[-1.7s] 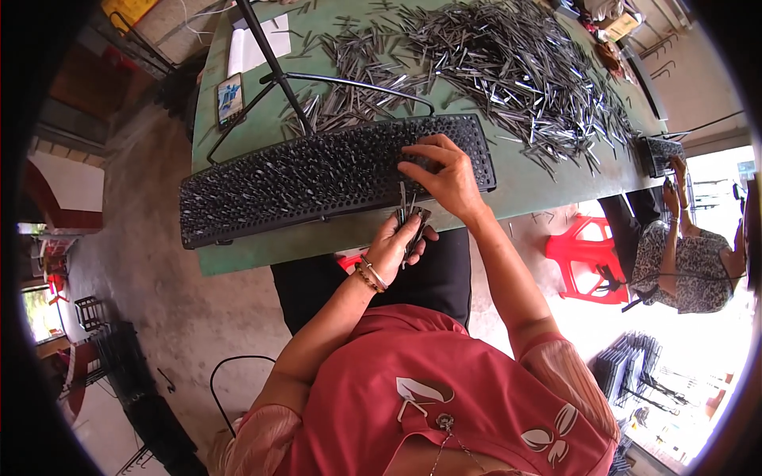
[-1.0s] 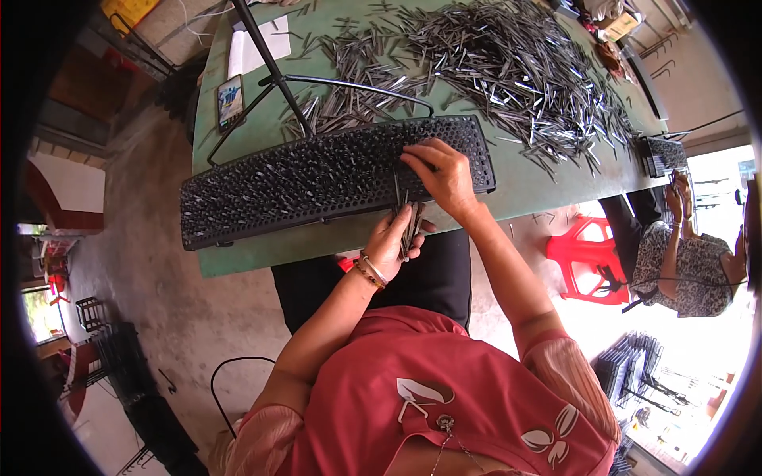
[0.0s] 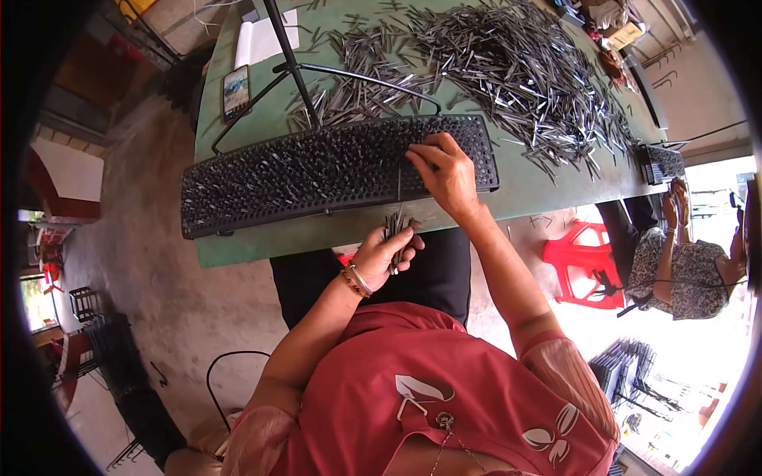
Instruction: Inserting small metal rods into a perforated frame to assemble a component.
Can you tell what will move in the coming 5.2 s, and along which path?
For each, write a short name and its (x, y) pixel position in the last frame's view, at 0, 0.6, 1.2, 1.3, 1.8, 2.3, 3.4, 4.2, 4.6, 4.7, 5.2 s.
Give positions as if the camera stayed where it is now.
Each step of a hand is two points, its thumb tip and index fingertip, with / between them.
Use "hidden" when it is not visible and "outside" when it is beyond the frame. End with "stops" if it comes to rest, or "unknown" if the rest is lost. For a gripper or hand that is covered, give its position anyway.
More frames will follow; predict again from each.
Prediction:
bunch of small metal rods: (394, 236) (384, 239) (401, 234) (402, 232) (399, 229) (401, 226) (412, 217) (403, 218) (399, 215) stops
left hand: (411, 230)/(421, 229) (398, 238)/(407, 237) (414, 229)/(423, 225) (413, 227)/(423, 223) (416, 227)/(422, 223) (416, 225)/(423, 217) (420, 209)/(432, 205) (410, 210)/(419, 210) (407, 208)/(419, 205) (407, 205)/(419, 202) (404, 208)/(414, 210)
right hand: (415, 155)/(416, 145) (413, 206)/(401, 193) (414, 160)/(412, 143) (414, 159)/(413, 142) (412, 161)/(409, 146) (411, 164)/(407, 150) (427, 193)/(427, 193) (410, 164)/(409, 151) (417, 168)/(418, 160) (415, 186)/(417, 181) (400, 158)/(404, 143)

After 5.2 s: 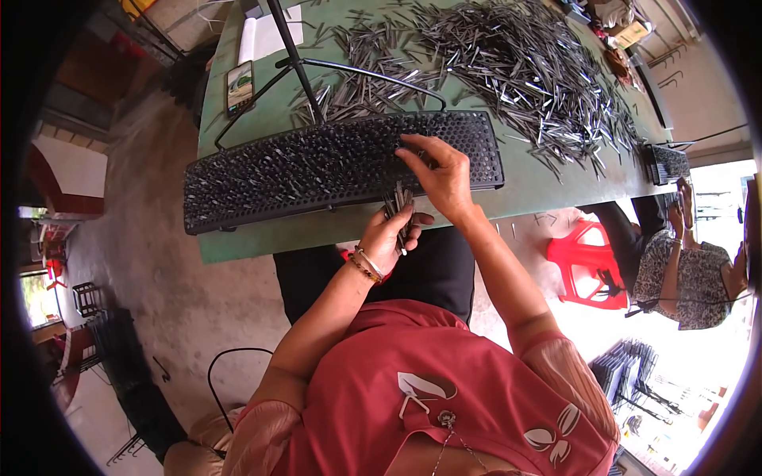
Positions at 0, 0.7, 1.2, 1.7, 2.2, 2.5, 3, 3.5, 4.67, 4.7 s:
right hand: (404, 154)/(408, 138) (395, 166)/(391, 155) (400, 167)/(398, 155) (420, 173)/(420, 176) (405, 155)/(406, 147) (405, 158)/(405, 149) (405, 160)/(404, 151) (402, 167)/(401, 156) (407, 172)/(410, 159) (408, 177)/(411, 165)

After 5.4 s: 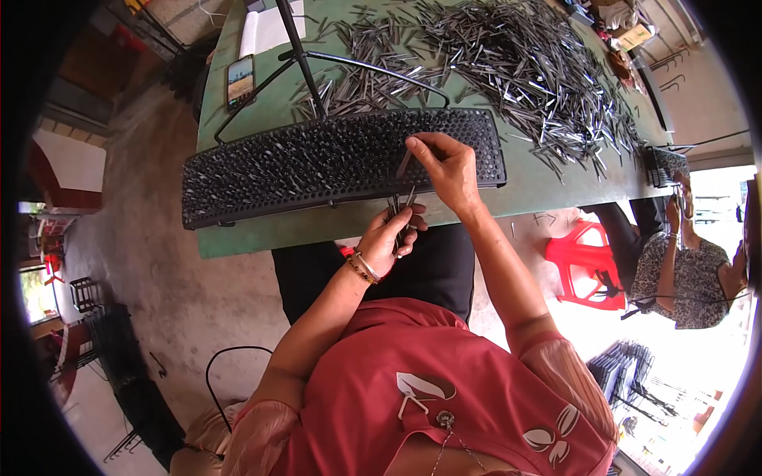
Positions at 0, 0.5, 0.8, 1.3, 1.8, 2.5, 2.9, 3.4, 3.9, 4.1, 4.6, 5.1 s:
bunch of small metal rods: (399, 221) (400, 223) (400, 224) (402, 224) (401, 220) (400, 225) (402, 234) (416, 206) (451, 184) (452, 183) (451, 174) (456, 178)
left hand: (407, 208)/(422, 212) (408, 212)/(423, 215) (409, 214)/(424, 215) (410, 214)/(425, 215) (408, 210)/(424, 210) (411, 218)/(422, 215) (412, 223)/(422, 223) (429, 203)/(443, 202) (466, 181)/(476, 181) (465, 182)/(476, 180) (462, 168)/(475, 168) (469, 168)/(479, 172)
right hand: (411, 146)/(415, 142) (406, 163)/(406, 153) (405, 166)/(404, 156) (404, 169)/(404, 158) (416, 165)/(418, 155) (396, 169)/(394, 158) (392, 179)/(390, 164) (443, 180)/(441, 180) (479, 117)/(480, 107) (468, 112)/(470, 101) (465, 139)/(464, 145) (489, 114)/(488, 113)

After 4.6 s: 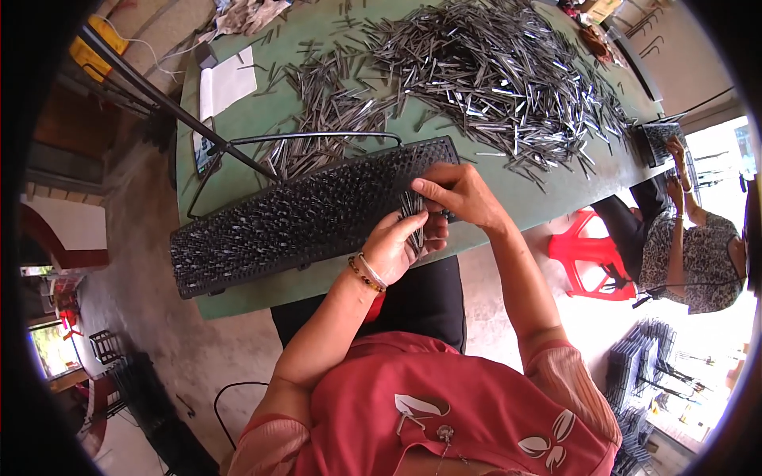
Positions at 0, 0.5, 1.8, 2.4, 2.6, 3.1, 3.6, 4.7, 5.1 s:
bunch of small metal rods: (413, 220) (421, 222) (427, 220) (438, 226) (436, 227) (437, 233) stops
thin metal rod: hidden hidden hidden (446, 171) (453, 139) (453, 134) hidden hidden (456, 137)
left hand: (424, 213)/(439, 208) (432, 210)/(446, 210) (438, 215)/(453, 210) (447, 214)/(461, 213) (445, 214)/(460, 211) (446, 221)/(462, 217) stops
right hand: (423, 180)/(425, 184) (446, 146)/(448, 142) (440, 158)/(440, 153) (458, 153)/(455, 151) (463, 128)/(462, 122) (462, 128)/(462, 121) (454, 135)/(456, 126) (456, 136)/(456, 126) (463, 129)/(464, 120)

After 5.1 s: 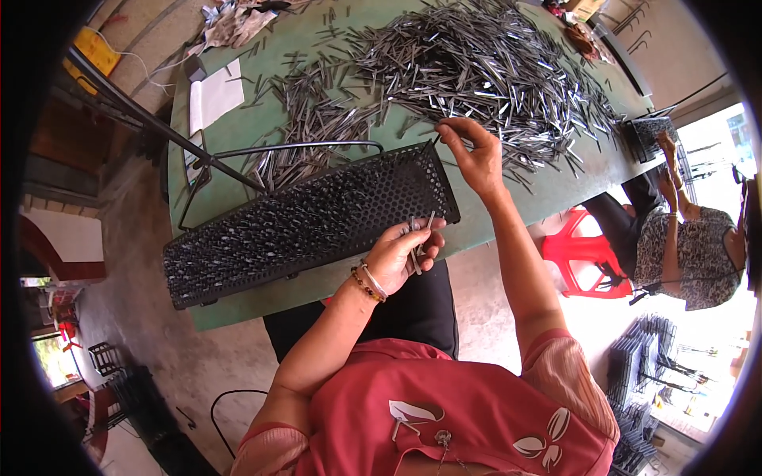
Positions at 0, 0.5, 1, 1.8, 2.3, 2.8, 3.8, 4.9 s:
right hand: (440, 133)/(441, 124) (424, 144)/(427, 132) (420, 157)/(418, 147) (422, 157)/(421, 149) (421, 155)/(420, 148) (418, 151)/(418, 143) (430, 149)/(429, 143) (435, 147)/(429, 145)

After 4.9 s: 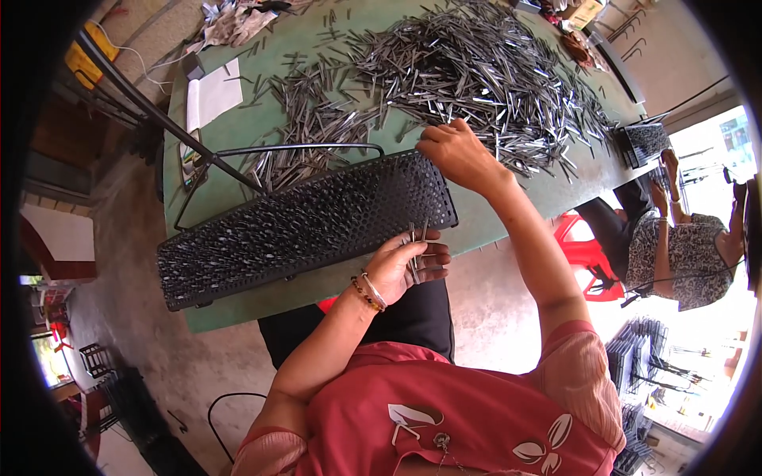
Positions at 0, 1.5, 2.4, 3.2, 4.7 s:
left hand: (423, 243)/(436, 237) (425, 238)/(441, 230) (413, 230)/(429, 222) (410, 236)/(426, 228) (363, 79)/(352, 67)
right hand: (435, 152)/(428, 149) (418, 161)/(417, 151) (419, 151)/(420, 144) (405, 225)/(400, 217) (460, 156)/(465, 155)

